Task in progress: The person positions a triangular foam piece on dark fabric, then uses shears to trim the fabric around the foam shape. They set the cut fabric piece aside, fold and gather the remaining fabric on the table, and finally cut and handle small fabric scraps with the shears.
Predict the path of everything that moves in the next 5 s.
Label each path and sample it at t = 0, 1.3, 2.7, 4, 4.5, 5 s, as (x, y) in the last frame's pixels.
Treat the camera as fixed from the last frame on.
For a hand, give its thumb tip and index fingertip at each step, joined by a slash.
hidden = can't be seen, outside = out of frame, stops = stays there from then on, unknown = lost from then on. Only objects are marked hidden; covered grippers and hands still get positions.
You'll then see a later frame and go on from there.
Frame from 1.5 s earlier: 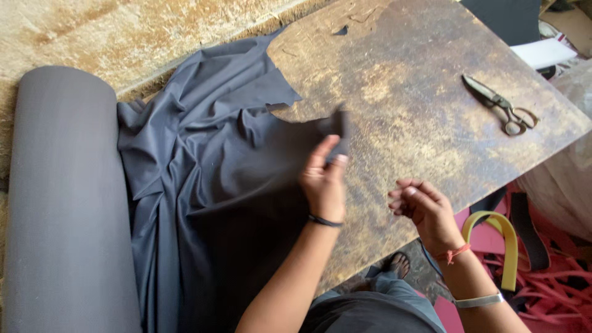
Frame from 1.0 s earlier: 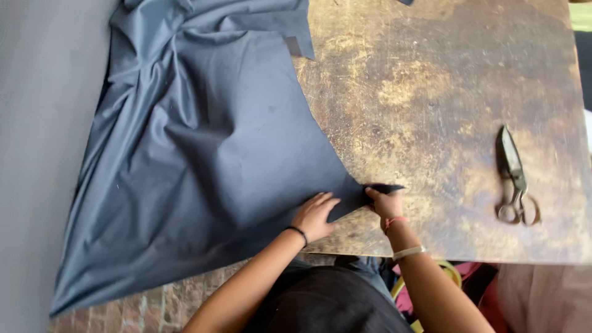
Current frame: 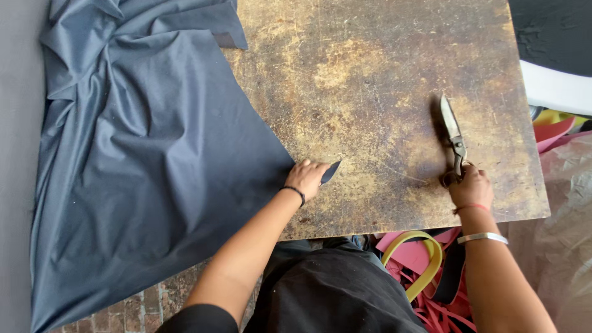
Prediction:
large metal shears: (457, 143) (324, 210) (395, 109) (403, 122) stops
dark blue-grey fabric sheet: (153, 148) (149, 148) (155, 140) (146, 143) (132, 154) (139, 143)
left hand: (315, 181)/(326, 170) (334, 175)/(338, 173) (222, 214)/(230, 212) (180, 180)/(190, 171) (157, 214)/(154, 220) (166, 200)/(165, 197)
right hand: (450, 179)/(460, 170) (321, 231)/(338, 237) (383, 141)/(393, 133) (298, 268)/(300, 263) (227, 206)/(239, 190) (230, 222)/(232, 214)

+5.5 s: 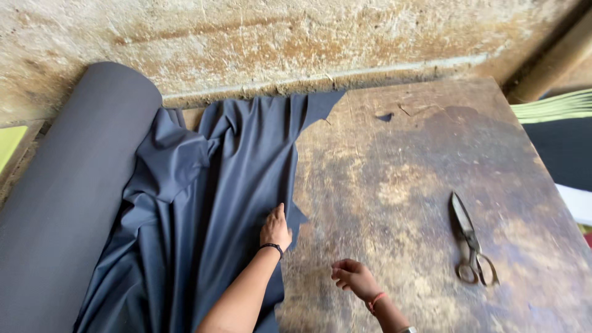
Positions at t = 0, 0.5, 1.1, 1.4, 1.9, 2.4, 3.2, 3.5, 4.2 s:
dark blue-grey fabric sheet: (217, 208) (233, 206) (277, 187) (290, 211) (216, 257) (274, 249) (320, 228) (329, 232) (335, 237)
left hand: (288, 227)/(280, 204) (283, 276)/(287, 276) (262, 290)/(272, 279) (231, 279)/(243, 268) (302, 327)/(297, 291) outside/(360, 332) (409, 265)/(398, 235) (427, 251)/(411, 231) (389, 272)/(389, 255)
right hand: (337, 270)/(333, 267) (307, 167)/(295, 174) (507, 117)/(496, 110) (563, 288)/(555, 269) (304, 305)/(299, 298) (451, 137)/(429, 136) (480, 259)/(473, 257) (436, 288)/(426, 286) (522, 201)/(513, 200)

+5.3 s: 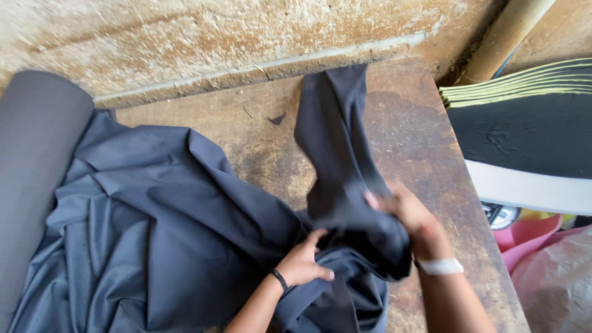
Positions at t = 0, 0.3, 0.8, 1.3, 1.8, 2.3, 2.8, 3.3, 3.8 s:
dark blue-grey fabric sheet: (217, 227) (222, 228) (222, 228) (250, 221) (213, 233) (63, 273) (133, 253) (138, 244) (23, 288)
left hand: (332, 275)/(325, 228) (351, 205)/(345, 231) outside (319, 254)/(331, 239) (280, 235)/(287, 211) (35, 259)/outside outside/(173, 323) outside outside
right hand: (380, 207)/(371, 203) (425, 311)/(409, 299) (378, 194)/(384, 190) (426, 290)/(415, 288) (395, 238)/(383, 234) (270, 248)/(269, 244) (233, 289)/(252, 266) (217, 270)/(232, 255) (36, 233)/(25, 222)

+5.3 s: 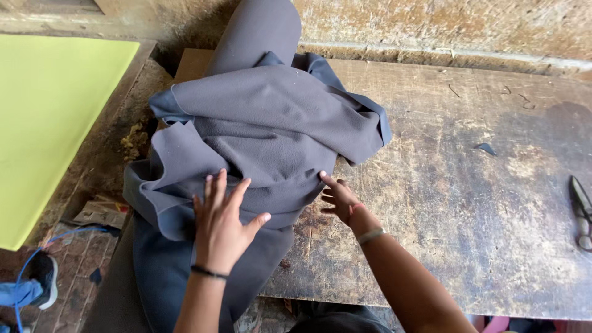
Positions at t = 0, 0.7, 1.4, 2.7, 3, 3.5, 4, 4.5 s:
large metal shears: (583, 215) (583, 215) (583, 215) (583, 215) (583, 215) (583, 215) (570, 226) (563, 259)
dark blue-grey fabric sheet: (254, 157) (200, 143) (228, 150) (280, 129) stops
left hand: (268, 218)/(246, 176) (144, 195)/(132, 188) (229, 125)/(223, 89) (354, 207)/(354, 194) (410, 252)/(412, 243) (476, 248)/(470, 239) (449, 224)/(442, 216) (460, 163)/(457, 154)
right hand: (323, 179)/(331, 184) (131, 78)/(123, 38) (188, 149)/(187, 127) (422, 265)/(413, 260) (478, 308)/(469, 299) (568, 273)/(563, 268) (553, 261)/(555, 246) (540, 298)/(547, 288)

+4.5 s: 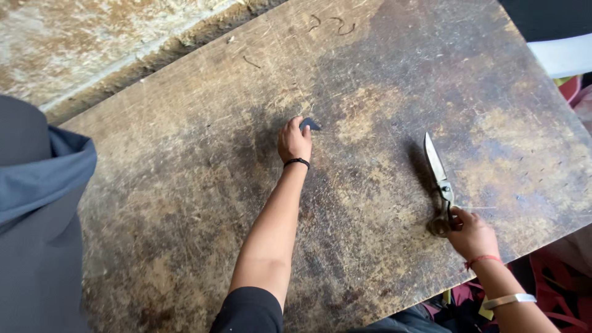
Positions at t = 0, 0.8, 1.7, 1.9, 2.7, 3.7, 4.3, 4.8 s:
large metal shears: (443, 187) (443, 191) (487, 193) (521, 187) outside outside outside outside
small triangular dark fabric scrap: (309, 124) (315, 136) (497, 150) (579, 139) outside outside outside outside
left hand: (308, 127)/(300, 117) (317, 141)/(313, 141) (445, 148)/(441, 149) (508, 135)/(501, 137) outside/(591, 127) outside outside outside
right hand: (443, 228)/(451, 210) (429, 216)/(439, 229) (474, 246)/(468, 233) (492, 237)/(491, 232) (570, 272)/(565, 266) outside/(588, 297) outside outside

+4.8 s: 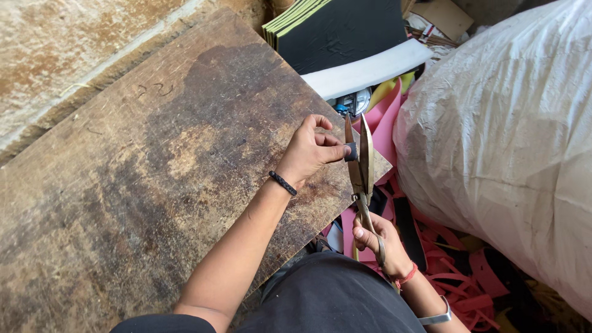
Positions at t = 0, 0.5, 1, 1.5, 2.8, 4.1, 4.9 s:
large metal shears: (362, 194) (313, 184) (227, 225) (151, 313) (53, 323) outside outside
small triangular dark fabric scrap: (352, 152) (286, 152) (180, 213) outside hidden hidden hidden
left hand: (346, 148)/(332, 128) (279, 151)/(259, 138) (172, 216)/(146, 214) outside outside outside outside
right hand: (354, 230)/(359, 234) (320, 222)/(326, 228) (251, 256)/(262, 255) outside outside/(82, 331) outside outside

